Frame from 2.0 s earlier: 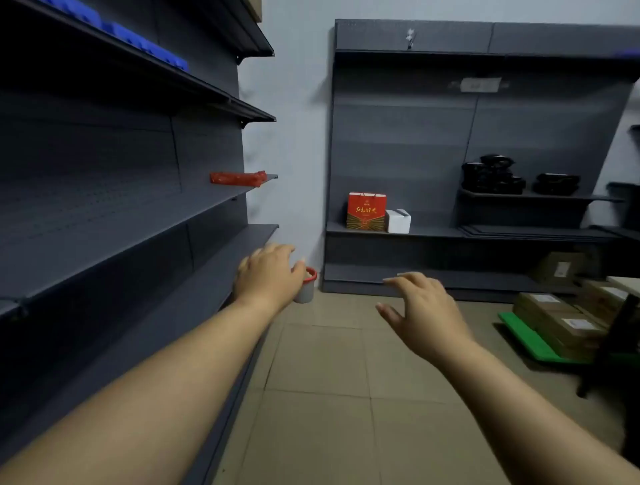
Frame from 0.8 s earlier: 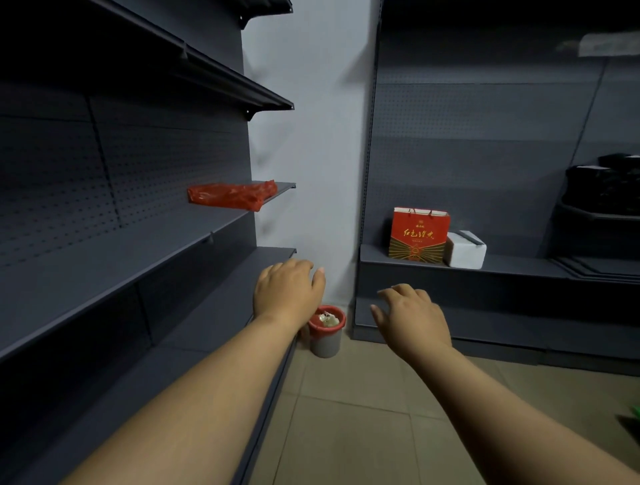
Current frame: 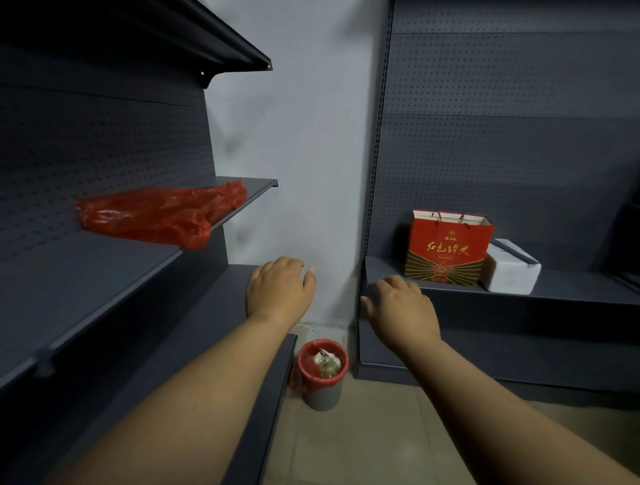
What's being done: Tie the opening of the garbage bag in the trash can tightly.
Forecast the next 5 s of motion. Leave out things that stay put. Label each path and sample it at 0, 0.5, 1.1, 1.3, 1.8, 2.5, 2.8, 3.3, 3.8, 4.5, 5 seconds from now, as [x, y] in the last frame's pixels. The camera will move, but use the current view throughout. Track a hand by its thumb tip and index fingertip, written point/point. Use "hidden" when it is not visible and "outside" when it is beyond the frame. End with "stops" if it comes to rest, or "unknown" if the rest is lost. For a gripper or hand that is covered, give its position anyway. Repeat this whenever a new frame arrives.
left hand: [308, 268]/[301, 267] [312, 236]/[306, 236] [307, 248]/[303, 254] [302, 273]/[300, 281] [297, 339]/[295, 344] [292, 366]/[289, 373] [293, 372]/[289, 381] [301, 376]/[300, 377] [301, 358]/[304, 359] [299, 349]/[302, 349] [301, 357]/[302, 359]
right hand: [362, 294]/[369, 282] [345, 253]/[348, 245] [334, 256]/[333, 252] [331, 278]/[330, 275] [330, 331]/[333, 327] [344, 343]/[340, 354] [346, 346]/[340, 356] [343, 350]/[337, 359] [351, 350]/[350, 350] [336, 345]/[336, 345] [332, 343]/[334, 346]

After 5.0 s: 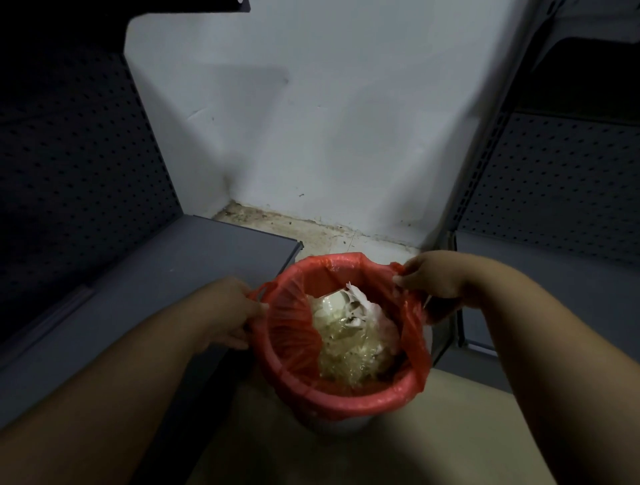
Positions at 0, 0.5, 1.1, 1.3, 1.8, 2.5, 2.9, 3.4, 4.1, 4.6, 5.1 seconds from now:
red garbage bag filled with trash: [342, 335] [325, 324] [326, 319] [328, 317] [339, 326] [336, 327] [331, 332] [331, 336] [333, 331] stops
left hand: [270, 307]/[269, 316] [246, 286]/[251, 295] [245, 213]/[262, 219] [251, 198]/[266, 205] [372, 258]/[389, 264] [369, 257]/[364, 264] [341, 254]/[350, 259] [339, 262]/[336, 268] [327, 249]/[340, 280] [302, 291]/[298, 295] [306, 258]/[299, 249]
right hand: [393, 280]/[396, 290] [393, 261]/[394, 273] [381, 212]/[388, 233] [384, 215]/[390, 239] [370, 225]/[377, 227] [354, 254]/[361, 253] [369, 235]/[374, 242] [344, 280]/[343, 284] [354, 253]/[340, 252] [412, 278]/[405, 277] [402, 244]/[389, 265]

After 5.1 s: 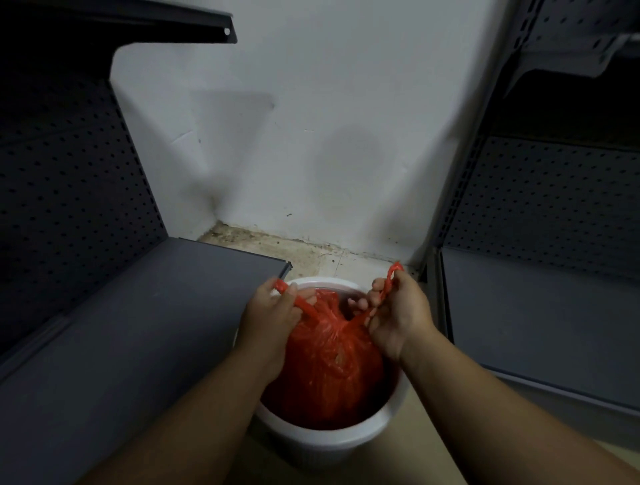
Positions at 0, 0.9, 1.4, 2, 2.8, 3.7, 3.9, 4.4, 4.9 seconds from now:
red garbage bag filled with trash: [328, 360] [326, 369] [339, 379] [338, 381] [332, 387] [328, 393] [324, 389] [319, 391] [311, 375]
left hand: [295, 281]/[288, 272] [277, 266]/[295, 289] [369, 320]/[381, 317] [364, 324]/[360, 310] [337, 324]/[344, 324] [336, 324]/[335, 344] [326, 329]/[326, 342] [309, 324]/[309, 329] [281, 335]/[265, 287]
right hand: [391, 265]/[378, 287] [397, 282]/[401, 290] [340, 261]/[338, 276] [359, 294]/[367, 302] [342, 343]/[340, 342] [328, 339]/[332, 330] [340, 342]/[347, 343] [316, 370]/[326, 334] [343, 345]/[332, 335]

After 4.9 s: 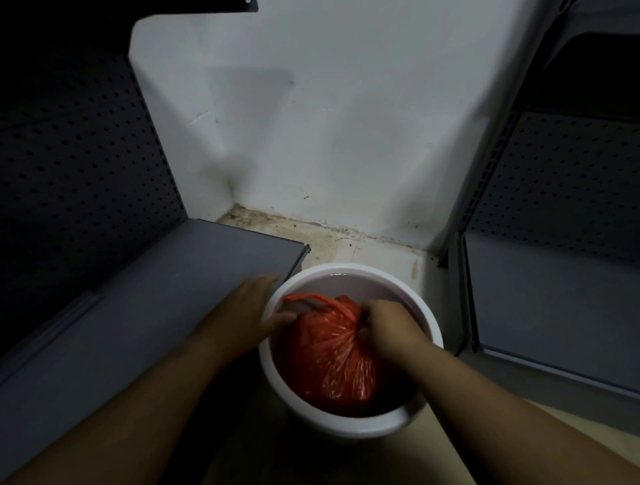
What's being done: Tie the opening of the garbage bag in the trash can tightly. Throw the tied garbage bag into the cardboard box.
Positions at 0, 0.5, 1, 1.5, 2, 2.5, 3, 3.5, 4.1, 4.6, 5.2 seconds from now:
red garbage bag filled with trash: [332, 355] [338, 336] [383, 208] hidden hidden hidden hidden hidden hidden hidden hidden
left hand: [304, 314]/[286, 267] [299, 363]/[293, 273] [283, 231]/[271, 162] unknown
right hand: [365, 327]/[353, 317] [371, 305]/[358, 299] [421, 146]/[395, 156] unknown

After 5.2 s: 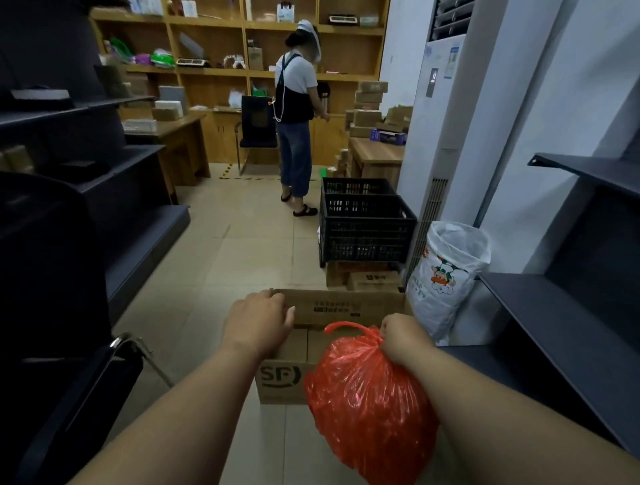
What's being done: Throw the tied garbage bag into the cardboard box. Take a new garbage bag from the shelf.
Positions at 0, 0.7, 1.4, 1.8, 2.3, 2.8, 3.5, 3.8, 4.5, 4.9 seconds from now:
red garbage bag filled with trash: [372, 408] [353, 267] [355, 238] hidden hidden hidden hidden hidden hidden hidden
left hand: [295, 302]/[283, 301] [318, 221]/[312, 224] [390, 179]/[385, 184] [480, 208]/[481, 211] outside unknown
right hand: [390, 338]/[383, 343] [372, 241]/[366, 243] [424, 206]/[431, 206] [516, 255]/[537, 253] outside unknown

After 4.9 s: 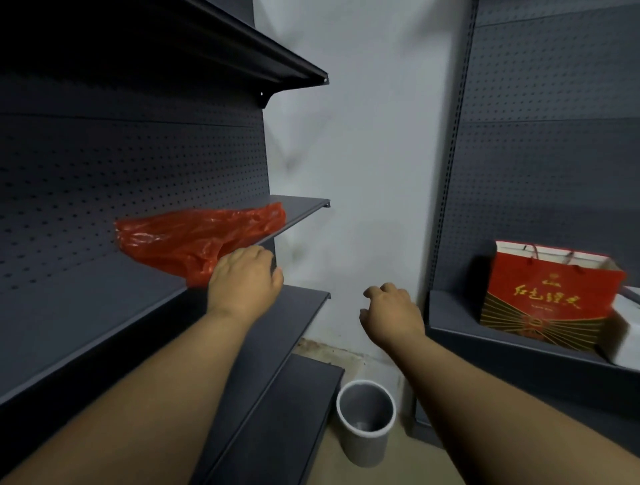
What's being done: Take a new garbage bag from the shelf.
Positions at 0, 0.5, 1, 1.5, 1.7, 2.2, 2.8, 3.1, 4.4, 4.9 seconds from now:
white trash can rim ring: [366, 408] [366, 408] [366, 408] [366, 408] [366, 408] [366, 408] [365, 410] [364, 408] outside [426, 481]
left hand: [275, 267]/[266, 261] [254, 231]/[235, 217] [316, 237]/[302, 227] [345, 299]/[338, 297] [350, 332]/[342, 327] [346, 389]/[341, 382] [337, 402]/[336, 400] [337, 397]/[336, 396] [366, 389]/[363, 384] [360, 392]/[355, 386]
right hand: [368, 303]/[368, 290] [341, 261]/[338, 255] [353, 256]/[350, 250] [373, 306]/[371, 302] [375, 341]/[374, 334] [381, 394]/[384, 387] [390, 402]/[392, 404] [391, 401]/[392, 404] [445, 450]/[445, 446] [444, 453]/[445, 453]

